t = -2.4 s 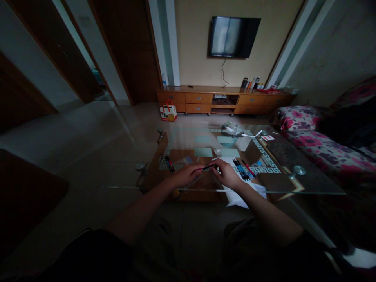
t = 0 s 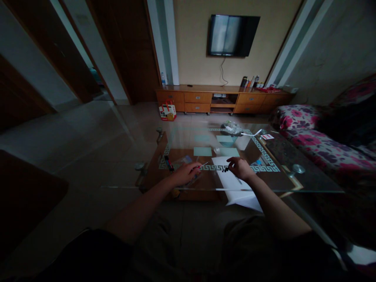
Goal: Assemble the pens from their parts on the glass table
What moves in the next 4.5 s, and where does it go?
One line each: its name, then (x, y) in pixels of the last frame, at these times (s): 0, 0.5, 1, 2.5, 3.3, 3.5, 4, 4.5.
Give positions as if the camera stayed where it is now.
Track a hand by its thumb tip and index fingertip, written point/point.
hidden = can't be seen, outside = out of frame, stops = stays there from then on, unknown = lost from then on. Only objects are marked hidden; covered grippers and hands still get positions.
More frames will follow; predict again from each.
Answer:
right hand: (231, 167)/(227, 162) (230, 169)/(227, 164) (232, 171)/(228, 163) (211, 171)/(206, 161) (222, 161)/(220, 157) (227, 158)/(225, 153) (220, 170)/(219, 166) (221, 173)/(219, 169)

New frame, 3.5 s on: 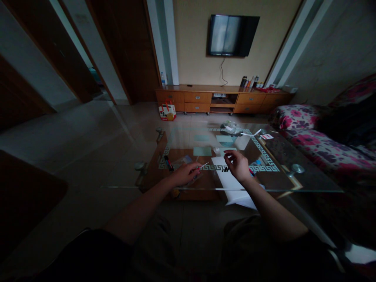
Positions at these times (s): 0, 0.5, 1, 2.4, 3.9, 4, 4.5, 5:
thin pen refill: (204, 164) (204, 164) (204, 165) (203, 159) (212, 155) (213, 156) (218, 156) hidden
left hand: (199, 171)/(203, 169) (199, 171)/(203, 168) (199, 172)/(204, 168) (203, 166)/(204, 160) stops
right hand: (227, 158)/(225, 153) (220, 170)/(219, 166) (221, 173)/(219, 169) (207, 173)/(200, 164) (213, 166)/(211, 155) (213, 166)/(212, 156) (218, 166)/(216, 157) (216, 176)/(211, 170)

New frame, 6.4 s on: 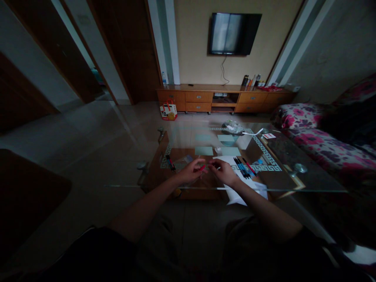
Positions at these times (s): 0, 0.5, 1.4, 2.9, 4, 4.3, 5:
left hand: (206, 172)/(206, 162) (204, 168)/(203, 160) (200, 161)/(199, 155) (200, 167)/(199, 162) (202, 167)/(204, 163) (202, 168)/(204, 165) (197, 177)/(201, 168)
right hand: (210, 166)/(208, 163) (211, 164)/(212, 164) (208, 169)/(207, 166) (209, 173)/(207, 172) (210, 170)/(209, 170) (210, 171)/(208, 171) (214, 178)/(215, 182)

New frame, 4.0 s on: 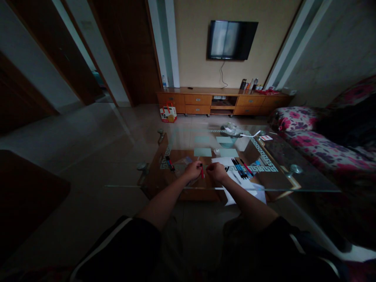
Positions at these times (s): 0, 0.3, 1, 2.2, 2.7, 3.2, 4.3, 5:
thin pen refill: (197, 161) (197, 161) (193, 165) hidden hidden hidden (201, 170) (201, 169)
left hand: (200, 168)/(203, 164) (200, 169)/(202, 166) (196, 177)/(200, 169) (199, 176)/(204, 173) (199, 179)/(204, 175) (198, 179)/(203, 176) (200, 171)/(203, 169) (198, 169)/(200, 170)
right hand: (209, 171)/(207, 170) (208, 171)/(206, 171) (212, 178)/(213, 182) (205, 175)/(200, 170) (205, 178)/(199, 176) (206, 178)/(202, 177) (204, 169)/(204, 168) (204, 170)/(205, 168)

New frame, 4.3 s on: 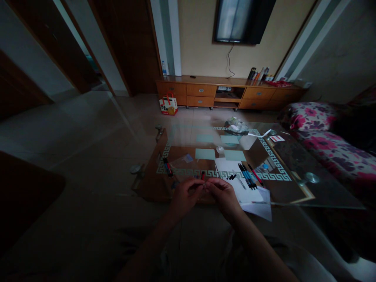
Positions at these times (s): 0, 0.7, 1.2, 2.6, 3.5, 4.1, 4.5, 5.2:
red pen barrel: (203, 177) (203, 177) (203, 177) (203, 177) (200, 179) (195, 179) stops
right hand: (208, 185)/(208, 182) (208, 186)/(209, 182) (209, 184)/(212, 182) (206, 187)/(205, 186) (202, 190)/(200, 190) (204, 189)/(202, 188) (206, 186)/(204, 186) (208, 184)/(206, 184)

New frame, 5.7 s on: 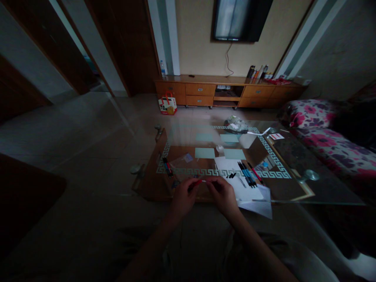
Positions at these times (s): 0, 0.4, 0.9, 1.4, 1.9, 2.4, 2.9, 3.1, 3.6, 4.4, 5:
thin pen refill: (204, 181) (205, 182) (211, 176) (216, 172) (217, 173) (216, 177) (214, 179) (214, 181) (212, 187) (212, 178) (216, 177)
left hand: (199, 185)/(202, 181) (200, 188)/(204, 184) (204, 189)/(207, 185) (197, 181)/(192, 171) (196, 179)/(192, 172) (196, 179)/(192, 172) (197, 180)/(193, 172) (197, 180)/(193, 172) (197, 180)/(193, 172) (198, 181)/(194, 172) (206, 190)/(206, 187)
right hand: (210, 183)/(207, 181) (210, 183)/(206, 181) (210, 184)/(207, 179) (216, 187)/(214, 183) (218, 190)/(215, 185) (219, 190)/(217, 185) (218, 189)/(217, 191) (217, 190)/(217, 193) (218, 196)/(219, 196) (214, 189)/(214, 185) (217, 177)/(218, 174)

